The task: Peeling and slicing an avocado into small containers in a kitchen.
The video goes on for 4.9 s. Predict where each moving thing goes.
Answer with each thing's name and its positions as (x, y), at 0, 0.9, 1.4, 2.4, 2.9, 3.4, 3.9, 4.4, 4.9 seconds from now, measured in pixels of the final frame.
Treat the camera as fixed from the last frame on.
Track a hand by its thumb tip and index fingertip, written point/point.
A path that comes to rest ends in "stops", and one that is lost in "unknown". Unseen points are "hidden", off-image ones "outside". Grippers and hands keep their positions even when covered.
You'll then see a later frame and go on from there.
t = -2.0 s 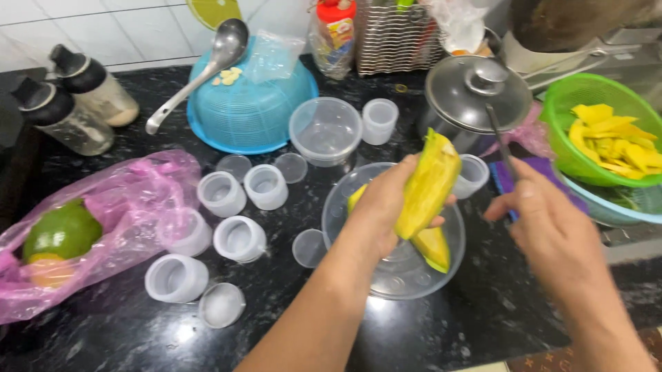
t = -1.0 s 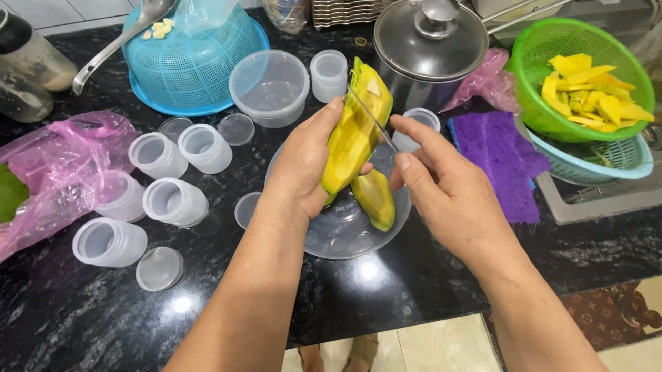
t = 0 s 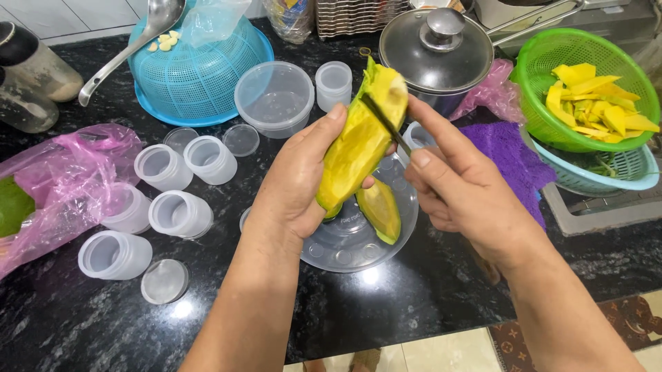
avocado wedge with green peel: (361, 136) (375, 155) (354, 166) (391, 89) (385, 88) (379, 100) (358, 144) (361, 153) (337, 164)
wooden-handled knife: (408, 151) (469, 165) (452, 165) (420, 124) (414, 115) (413, 133) (401, 161) (495, 153) (466, 172)
yellow avocado chunk: hidden (475, 101) (448, 113) (414, 148) stops
yellow-green avocado chunk: hidden hidden hidden hidden hidden (410, 83) (389, 125) (443, 186) (443, 186)
left hand: (334, 107)/(374, 115) (357, 128)/(390, 131) (332, 142)/(364, 141) (360, 61)/(398, 67) (352, 51)/(397, 70) (344, 66)/(384, 83) (339, 110)/(373, 132) (331, 135)/(364, 145) (306, 145)/(338, 147)
right hand: (415, 162)/(411, 104) (473, 130)/(456, 116) (446, 142)/(438, 117) (433, 146)/(437, 68) (420, 134)/(421, 60) (420, 132)/(417, 71) (410, 166)/(392, 122) (497, 114)/(479, 103) (447, 201)/(462, 172)

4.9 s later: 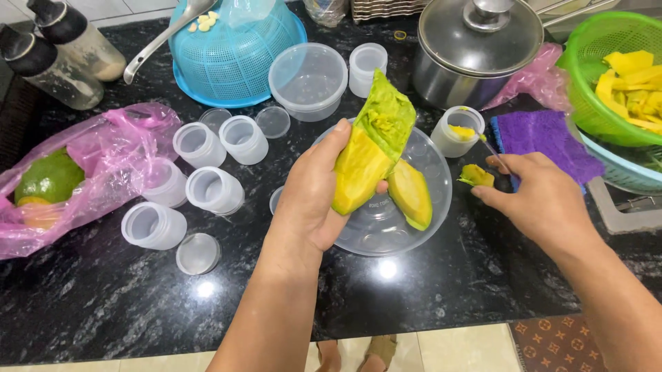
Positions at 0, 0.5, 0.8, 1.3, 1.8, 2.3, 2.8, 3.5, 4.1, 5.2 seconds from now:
avocado wedge with green peel: (372, 145) (398, 147) (420, 151) (427, 145) (412, 130) (398, 127) (396, 124) (395, 137) (410, 167) (418, 166)
wooden-handled knife: (502, 163) (525, 161) (541, 160) (488, 167) (570, 109) (550, 136) (519, 127) (511, 174) (546, 219) (546, 136)
yellow-green avocado chunk: (477, 177) (482, 178) (478, 186) (478, 181) (518, 124) (469, 115) stops
left hand: (342, 123)/(374, 127) (366, 126)/(395, 131) (392, 127)/(419, 134) (399, 123)/(426, 129) (384, 112)/(414, 119) (367, 109)/(398, 115) (365, 105)/(396, 111) (363, 115)/(397, 122) (380, 143)/(411, 148) (388, 145)/(418, 148)
right hand: (479, 193)/(496, 163) (485, 186)/(501, 165) (500, 183)/(512, 150) (472, 189)/(483, 168) (522, 128)/(536, 112) (511, 147)/(510, 130) (492, 143)/(487, 117) (522, 181)/(530, 185) (560, 220)/(566, 235) (576, 146)/(558, 130)

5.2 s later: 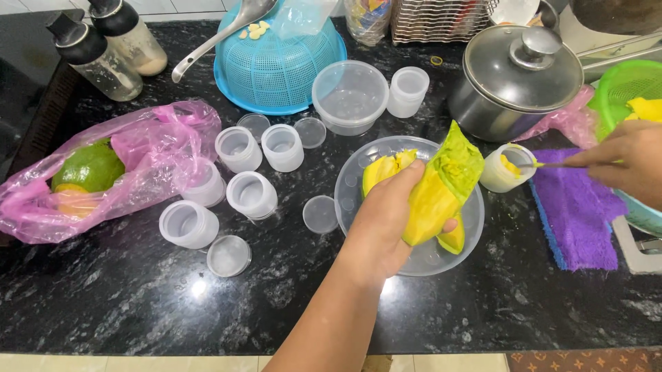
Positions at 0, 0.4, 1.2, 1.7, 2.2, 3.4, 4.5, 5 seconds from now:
avocado wedge with green peel: (443, 185) (434, 175) (377, 169) (415, 143) (444, 132) (421, 124) (423, 153) (397, 167)
wooden-handled knife: (561, 164) (551, 137) (457, 129) (518, 131) (486, 162) (489, 123) (463, 129) (481, 150)
small translucent plastic jar: (507, 168) (496, 165) (439, 151) (439, 172) stops
left hand: (415, 163)/(442, 168) (406, 155)/(433, 160) (346, 152)/(382, 149) (386, 126)/(419, 132) (406, 105)/(442, 91) (411, 82)/(447, 78) (405, 126)/(436, 117) (378, 148)/(404, 138)
right hand: (590, 176)/(573, 159) (521, 169)/(539, 122) (444, 164)/(448, 102) (528, 112)/(506, 89) (500, 161)/(481, 118) (502, 119)/(484, 83) (470, 116)/(443, 116) (490, 158)/(482, 139)

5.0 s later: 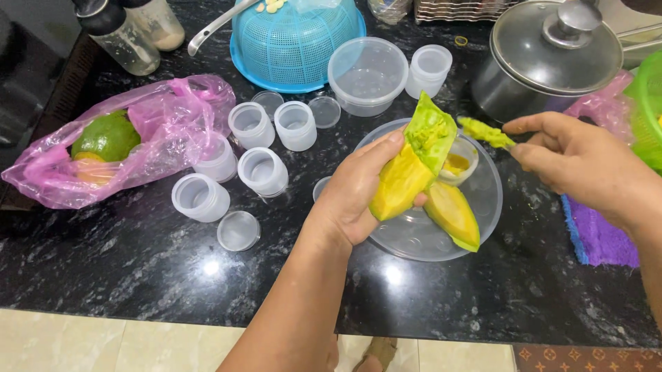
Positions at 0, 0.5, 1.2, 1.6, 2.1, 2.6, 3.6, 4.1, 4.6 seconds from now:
avocado wedge with green peel: (416, 157) (423, 162) (452, 180) (446, 171) (449, 151) (463, 165) (449, 169) (433, 170) (420, 157)
wooden-handled knife: (507, 145) (490, 151) (623, 201) (536, 174) (593, 174) (487, 178) (481, 160) (482, 154) (499, 181)
left hand: (397, 135)/(426, 127) (403, 137)/(432, 130) (433, 158)/(454, 155) (426, 147)/(447, 146) (428, 128)/(454, 130) (444, 138)/(471, 143) (429, 143)/(454, 147) (414, 144)/(440, 146) (395, 134)/(422, 139)
right hand: (517, 154)/(509, 133) (515, 155)/(513, 144) (494, 186)/(494, 161) (546, 191)/(540, 169) (563, 193)/(544, 176) (496, 185)/(498, 211) (490, 167)/(490, 192) (488, 164)/(487, 184) (481, 160)/(488, 192)

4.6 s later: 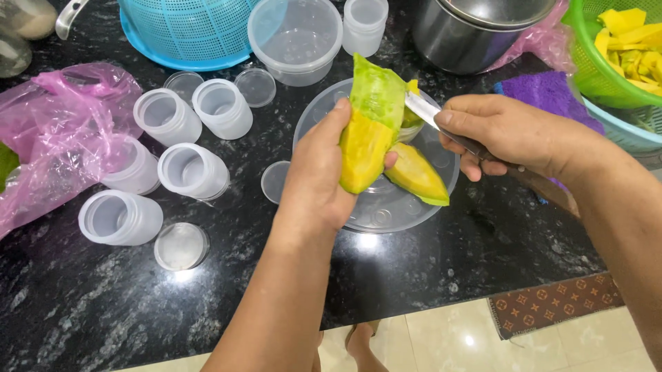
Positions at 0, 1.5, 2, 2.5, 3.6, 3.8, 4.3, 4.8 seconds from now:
avocado wedge with green peel: (371, 122) (373, 62) (387, 37) (398, 37) (372, 71) (349, 78) (343, 101) (368, 121)
wooden-handled knife: (455, 134) (483, 72) (447, 65) (436, 62) (446, 81) (451, 92) (451, 123) (431, 117)
curved avocado flesh slice: hidden hidden hidden hidden (415, 47) (423, 73) (407, 112) hidden
left hand: (339, 101)/(370, 102) (336, 44)/(372, 38) outside outside (332, 41)/(376, 57) (311, 52)/(355, 66) (304, 79)/(353, 86) (327, 98)/(375, 101)
right hand: (434, 114)/(446, 147) (514, 71)/(480, 76) (476, 75)/(465, 90) (455, 64)/(468, 72) (458, 75)/(458, 92) (463, 98)/(464, 107) (459, 135)/(456, 110) (451, 127)/(440, 118)

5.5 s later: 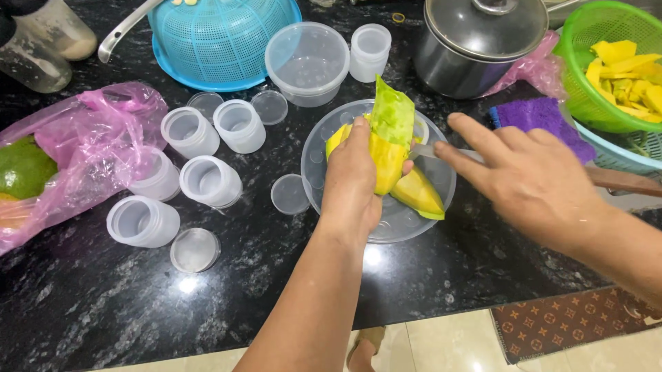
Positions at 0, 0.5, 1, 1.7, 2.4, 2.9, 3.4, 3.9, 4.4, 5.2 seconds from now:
avocado wedge with green peel: (390, 136) (386, 129) (358, 131) (361, 123) (376, 89) (379, 85) (363, 93) (328, 113) (327, 115) (309, 113)
wooden-handled knife: (465, 156) (480, 108) (487, 87) (480, 82) (490, 56) (433, 105) (418, 120) (455, 154) (461, 164) (428, 132)
left hand: (357, 119)/(393, 120) (348, 115)/(388, 117) (318, 118)/(363, 114) (321, 108)/(364, 105) (336, 65)/(383, 61) (332, 51)/(386, 46) (325, 88)/(358, 80) (292, 107)/(328, 89) (288, 106)/(328, 87) (268, 107)/(306, 87)

